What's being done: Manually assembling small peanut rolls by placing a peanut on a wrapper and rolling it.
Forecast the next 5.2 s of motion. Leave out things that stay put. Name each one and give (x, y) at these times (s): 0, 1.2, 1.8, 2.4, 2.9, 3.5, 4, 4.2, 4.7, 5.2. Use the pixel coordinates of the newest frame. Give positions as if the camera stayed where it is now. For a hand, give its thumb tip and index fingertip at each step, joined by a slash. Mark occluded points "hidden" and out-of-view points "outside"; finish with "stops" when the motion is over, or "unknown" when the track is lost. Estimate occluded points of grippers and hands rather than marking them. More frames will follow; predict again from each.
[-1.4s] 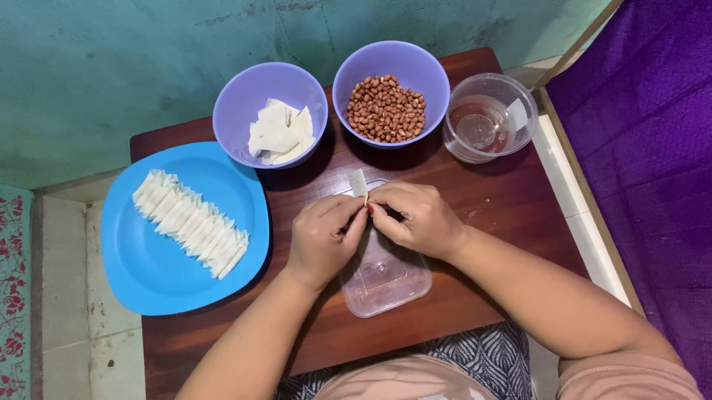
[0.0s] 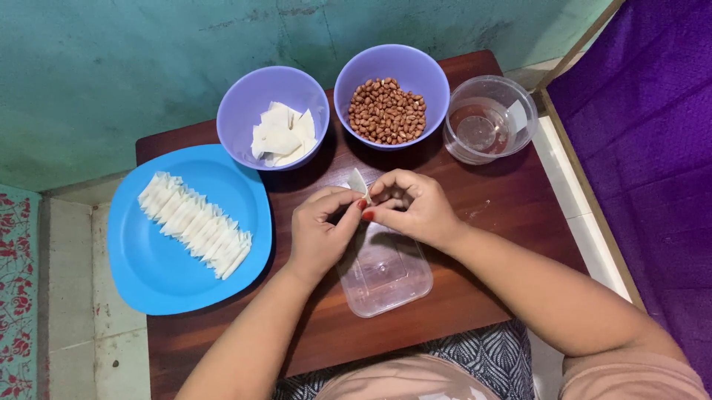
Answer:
small stack of cream square wrappers: (358, 183) (362, 189) (360, 200) (353, 205) (356, 204) (354, 198) stops
single thin white wrapper: hidden hidden hidden hidden (368, 206) (379, 194) (385, 204) (383, 272) (380, 261) (377, 256)
left hand: (361, 201)/(365, 199) (358, 207)/(360, 206) (367, 208)/(352, 189) (360, 208)/(359, 200) (349, 200)/(346, 194) (338, 201)/(338, 198) (334, 202)/(333, 199) (334, 203)/(328, 185) (377, 259)/(359, 240) (373, 261)/(357, 238)
right hand: (372, 213)/(376, 194) (370, 202)/(371, 196) (377, 211)/(378, 207) (369, 217)/(372, 198) (377, 197)/(376, 195) (391, 188)/(390, 186) (391, 202)/(388, 201) (389, 259)/(387, 256) (394, 219)/(387, 218) (396, 242)/(400, 235)

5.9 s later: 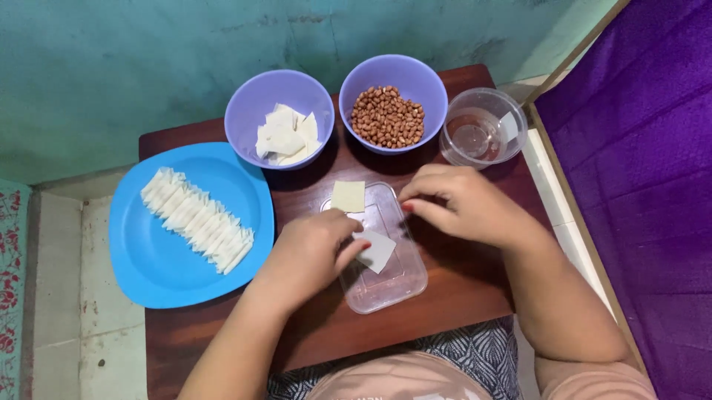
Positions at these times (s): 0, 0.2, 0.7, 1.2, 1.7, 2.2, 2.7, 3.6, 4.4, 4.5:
reddish-brown peanut: hidden hidden hidden hidden hidden hidden hidden (400, 101) (380, 260) (381, 260)
left hand: (363, 244)/(361, 235) (358, 265)/(350, 253) (376, 248)/(375, 238) (373, 244)/(373, 237) (371, 241)/(371, 237) (368, 242)/(368, 236) (368, 243)/(368, 237) (368, 254)/(368, 249) (364, 262)/(367, 258) (364, 264)/(368, 258)
right hand: (412, 205)/(402, 205) (447, 150)/(440, 138) (397, 144)/(377, 90) (408, 103)/(390, 87) (413, 105)/(384, 105) (421, 112)/(393, 114) (402, 130)/(397, 125) (407, 105)/(404, 101) (384, 257)/(383, 256) (387, 257)/(385, 258)

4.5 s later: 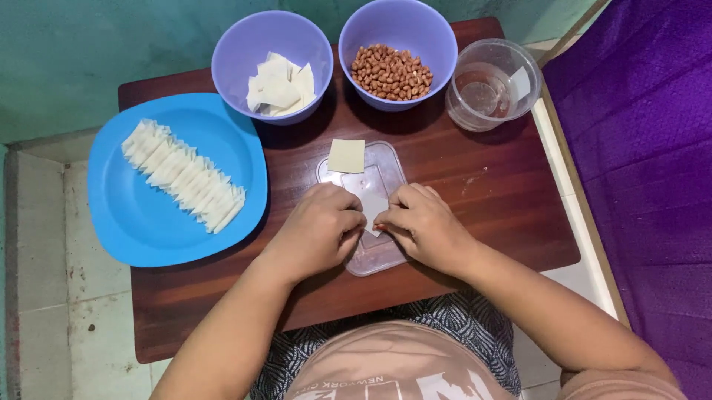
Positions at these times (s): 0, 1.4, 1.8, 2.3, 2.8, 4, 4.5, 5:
left hand: (359, 230)/(363, 224) (371, 229)/(369, 224) (374, 226)/(369, 222) (372, 233)/(370, 226) (371, 226)/(370, 224) (371, 233)/(370, 228) stops
right hand: (382, 224)/(381, 224) (389, 226)/(380, 221) (385, 230)/(383, 225) (384, 229)/(385, 227) (381, 226)/(383, 224) (388, 223)/(378, 217) (384, 231)/(382, 225) (402, 215)/(378, 215)

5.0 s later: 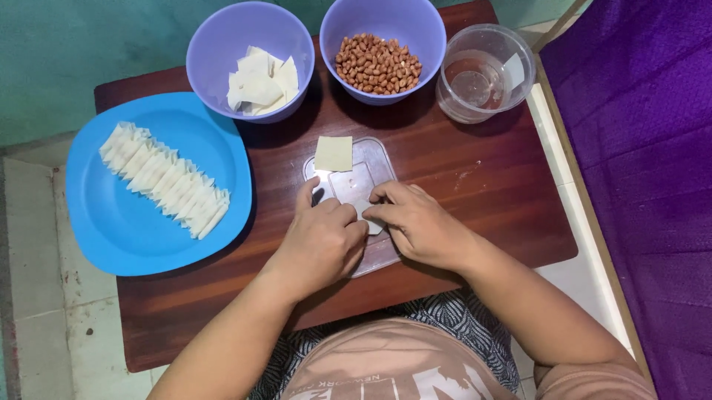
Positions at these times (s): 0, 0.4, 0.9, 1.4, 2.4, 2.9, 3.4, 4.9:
left hand: (363, 235)/(362, 228) (362, 231)/(363, 225) (361, 226)/(362, 221) (363, 234)/(362, 228) (354, 224)/(355, 219) (356, 226)/(352, 216) (357, 226)/(354, 218) (355, 218)/(353, 214)
right hand: (392, 218)/(367, 218) (380, 229)/(368, 220) (373, 230)/(367, 226) (372, 229)/(371, 228) (379, 214)/(366, 213) (373, 205)/(363, 205) (372, 217)/(367, 214) (365, 213)/(368, 211)

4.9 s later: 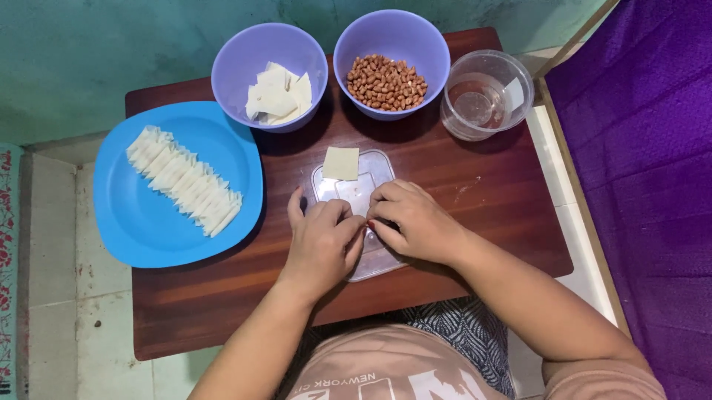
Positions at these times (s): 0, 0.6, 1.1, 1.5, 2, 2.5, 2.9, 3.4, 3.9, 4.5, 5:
single thin white wrapper: (367, 220) (365, 221) (365, 219) (364, 218) (362, 208) (351, 185) (352, 192) (358, 182) (356, 181) (272, 204) (212, 221)
left hand: (362, 226)/(361, 222) (361, 224)/(360, 221) (361, 222)/(359, 218) (363, 223)/(360, 217) (353, 210)/(354, 208) (344, 189)/(346, 200) (344, 197)/(350, 205) (348, 192)/(353, 177) (344, 191)/(347, 182) (277, 185)/(283, 177) (204, 223)/(208, 217)
right hand: (372, 223)/(375, 221) (371, 225)/(373, 222) (371, 218)/(375, 217) (370, 219)/(371, 218) (379, 204)/(364, 182) (352, 197)/(345, 176) (350, 199)/(344, 188) (354, 194)/(353, 186) (354, 191)/(355, 179) (350, 194)/(347, 176) (354, 197)/(352, 187)

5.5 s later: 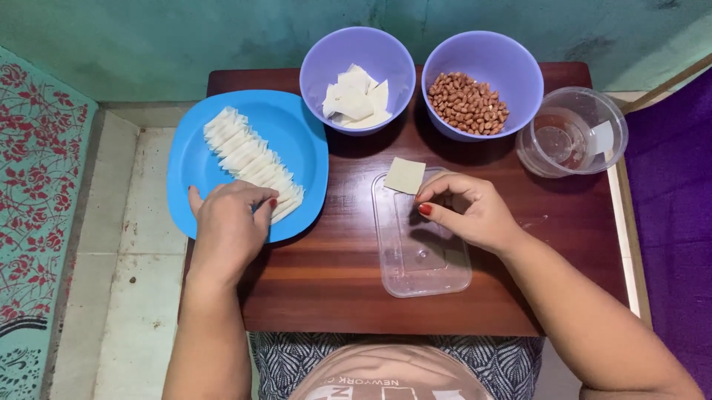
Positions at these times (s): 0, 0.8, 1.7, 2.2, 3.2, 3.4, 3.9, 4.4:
small stack of cream square wrappers: (405, 176) (405, 176) (405, 176) (405, 176) (432, 174) (429, 171) stops
left hand: (269, 205)/(276, 199) (284, 204)/(288, 199) (281, 214)/(286, 201) (329, 209)/(332, 196) (422, 180)/(417, 177) (419, 178)/(412, 176) (436, 186)/(432, 179) (436, 184)/(435, 181)
right hand: (422, 210)/(422, 204) (423, 198)/(424, 198) (425, 197)/(423, 195) (443, 184)/(432, 183) (434, 182)/(443, 144) (440, 174)/(454, 153) (440, 184)/(435, 178) (438, 185)/(430, 182)

